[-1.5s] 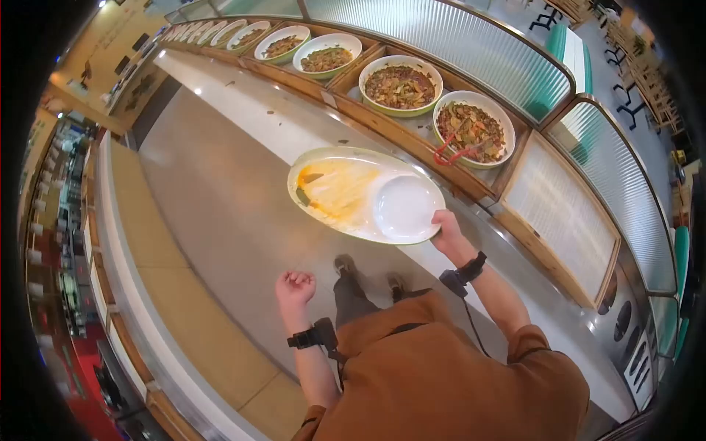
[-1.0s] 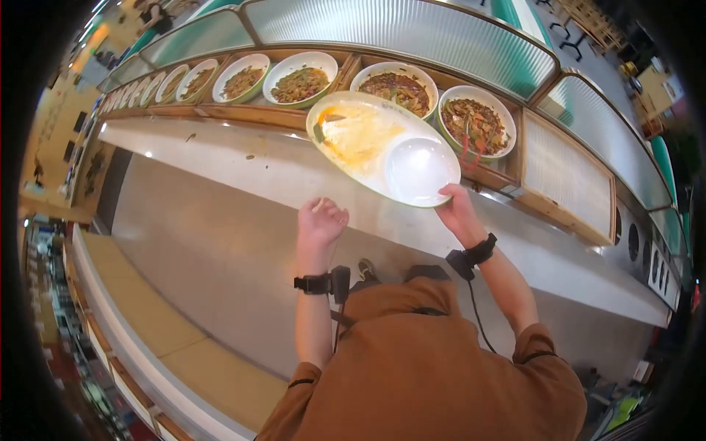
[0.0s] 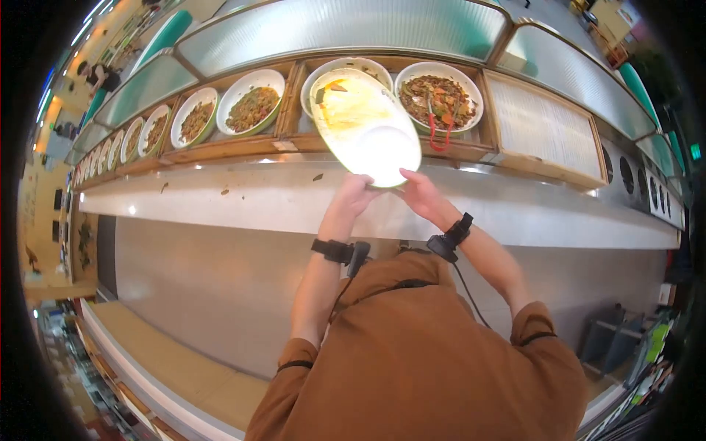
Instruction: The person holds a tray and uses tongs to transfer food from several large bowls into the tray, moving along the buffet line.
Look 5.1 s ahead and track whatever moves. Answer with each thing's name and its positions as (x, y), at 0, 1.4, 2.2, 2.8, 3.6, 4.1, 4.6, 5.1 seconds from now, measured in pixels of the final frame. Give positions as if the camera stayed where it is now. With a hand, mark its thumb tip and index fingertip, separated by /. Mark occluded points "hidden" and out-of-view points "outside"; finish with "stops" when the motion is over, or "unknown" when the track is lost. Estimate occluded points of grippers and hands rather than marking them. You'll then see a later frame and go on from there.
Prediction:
white oval divided tray with green rim: (365, 127) (363, 127) (354, 126) (352, 126) (348, 129) stops
red-handled metal tongs: (439, 121) (461, 107) (455, 81) (465, 82) (464, 80) (459, 73) (438, 79) (444, 81)
left hand: (374, 178)/(377, 163) (341, 191)/(346, 170) (334, 192)/(333, 170) (327, 191)/(327, 170) (311, 189)/(316, 170) (310, 191)/(316, 171) (307, 187)/(313, 171) (305, 181)/(311, 169)
right hand: (402, 169)/(391, 163) (480, 111)/(493, 112) (500, 47)/(486, 53) (473, 51)/(470, 58) (460, 55)/(463, 60) (458, 35)/(458, 46) (446, 38)/(443, 49) (450, 44)/(448, 54)

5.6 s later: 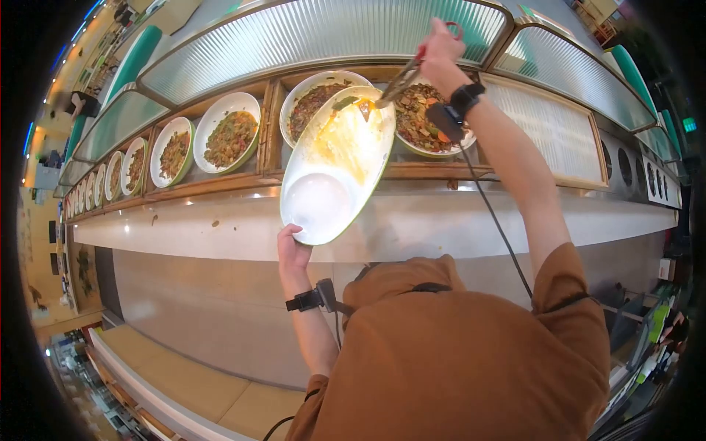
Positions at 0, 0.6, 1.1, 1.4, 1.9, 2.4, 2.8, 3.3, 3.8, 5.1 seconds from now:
red-handled metal tongs: (417, 64) (457, 60) (469, 97) (465, 101) (468, 106) (472, 105) (477, 83) (412, 94) (460, 83) (471, 98)
brown piece of meat: (382, 104) (370, 136) (376, 138) (382, 140) stops
orange carrot slice: hidden hidden hidden hidden hidden hidden (447, 113) (378, 134) (371, 134) (371, 133)
right hand: (436, 20)/(435, 32) (466, 24)/(463, 39) (468, 61)/(469, 74) (463, 65)/(465, 79) (464, 76)/(463, 90) (479, 68)/(480, 84) (494, 44)/(489, 55) (428, 51)/(428, 59) (486, 50)/(485, 58) (491, 63)/(488, 73)

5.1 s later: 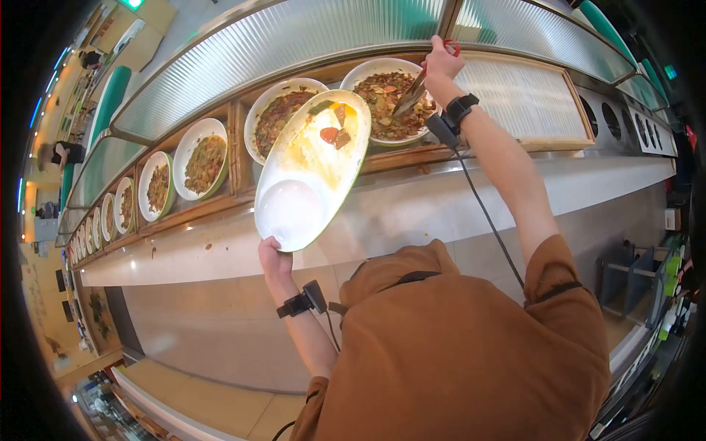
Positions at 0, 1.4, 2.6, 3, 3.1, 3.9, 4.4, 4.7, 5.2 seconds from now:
red-handled metal tongs: (422, 78) (359, 94) (420, 76) (426, 78) (429, 76) (431, 58) (368, 70) (367, 89) (376, 80)
right hand: (435, 38)/(435, 48) (364, 45)/(365, 59) (423, 38)/(424, 51) (436, 39)/(436, 50) (439, 38)/(438, 50) (443, 16)/(444, 26) (376, 19)/(382, 28) (369, 39)/(373, 49) (381, 34)/(382, 47)

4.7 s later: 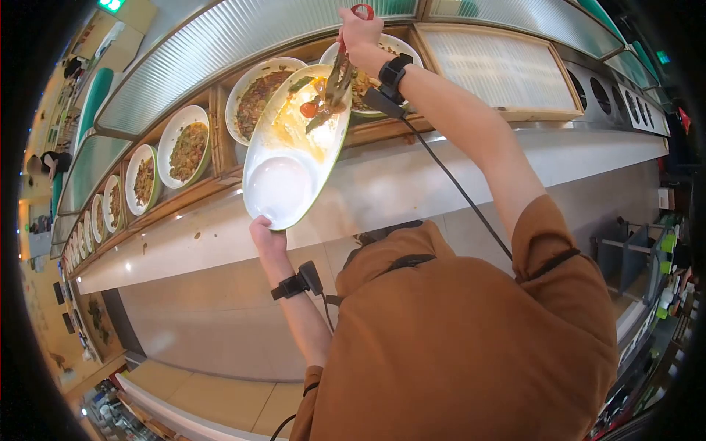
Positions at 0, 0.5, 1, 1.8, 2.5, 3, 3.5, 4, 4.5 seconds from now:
white oval divided tray with green rim: (297, 147) (297, 151) (253, 168) (203, 185) (209, 182) stops
red-handled metal tongs: (345, 60) (354, 50) (318, 54) (269, 100) (288, 68) (285, 74) (282, 78) (301, 66) (224, 89)
orange carrot slice: (309, 109) (306, 114) (266, 130) (211, 153) stops
green pepper strip: (319, 120) (316, 125) (273, 143) (218, 162) stops
left hand: (269, 220)/(268, 197) (270, 226)/(266, 203) (225, 244)/(225, 217) (181, 247)/(185, 223) (188, 247)/(191, 224) stops
right hand: (345, 10)/(350, 20) (357, 6)/(358, 17) outside/(345, 13) (291, 35)/(280, 58) (288, 26)/(291, 39) (287, 30)/(290, 43) (288, 35)/(290, 49) (309, 24)/(317, 30) (223, 39)/(225, 49)

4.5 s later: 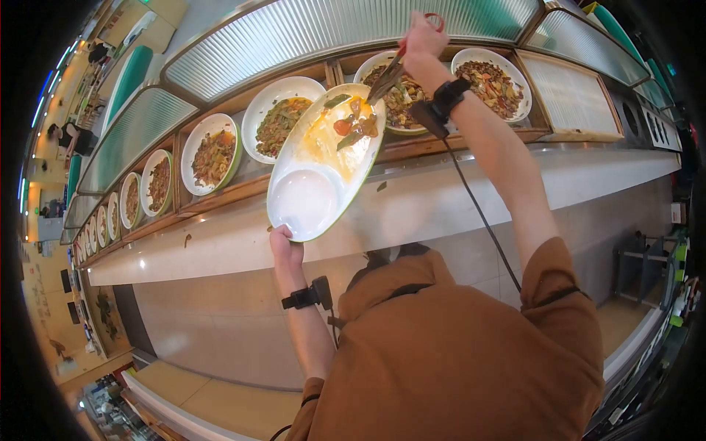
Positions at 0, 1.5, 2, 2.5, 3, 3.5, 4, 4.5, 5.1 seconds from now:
red-handled metal tongs: (399, 61) (429, 54) (422, 59) (432, 54) (375, 66) (380, 74) (430, 55) (444, 69) (436, 67)
right hand: (414, 12)/(413, 23) (440, 16)/(441, 28) (436, 21)/(433, 33) (443, 15)/(446, 24) (377, 15)/(379, 24) (382, 27)/(382, 39) (451, 11)/(446, 21) (464, 32)/(457, 44) (451, 28)/(448, 41)

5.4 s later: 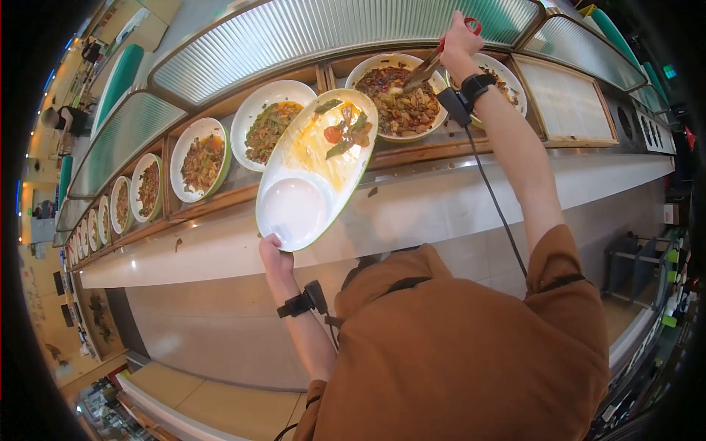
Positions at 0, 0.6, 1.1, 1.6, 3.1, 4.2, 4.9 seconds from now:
red-handled metal tongs: (437, 57) (369, 79) (367, 82) (453, 63) (437, 66) (424, 37) (369, 82)
right hand: (457, 16)/(458, 28) (376, 21)/(381, 35) (369, 28)/(370, 42) (453, 16)/(453, 33) (433, 26)/(437, 39) outside/(437, 7) (366, 31)/(371, 48)

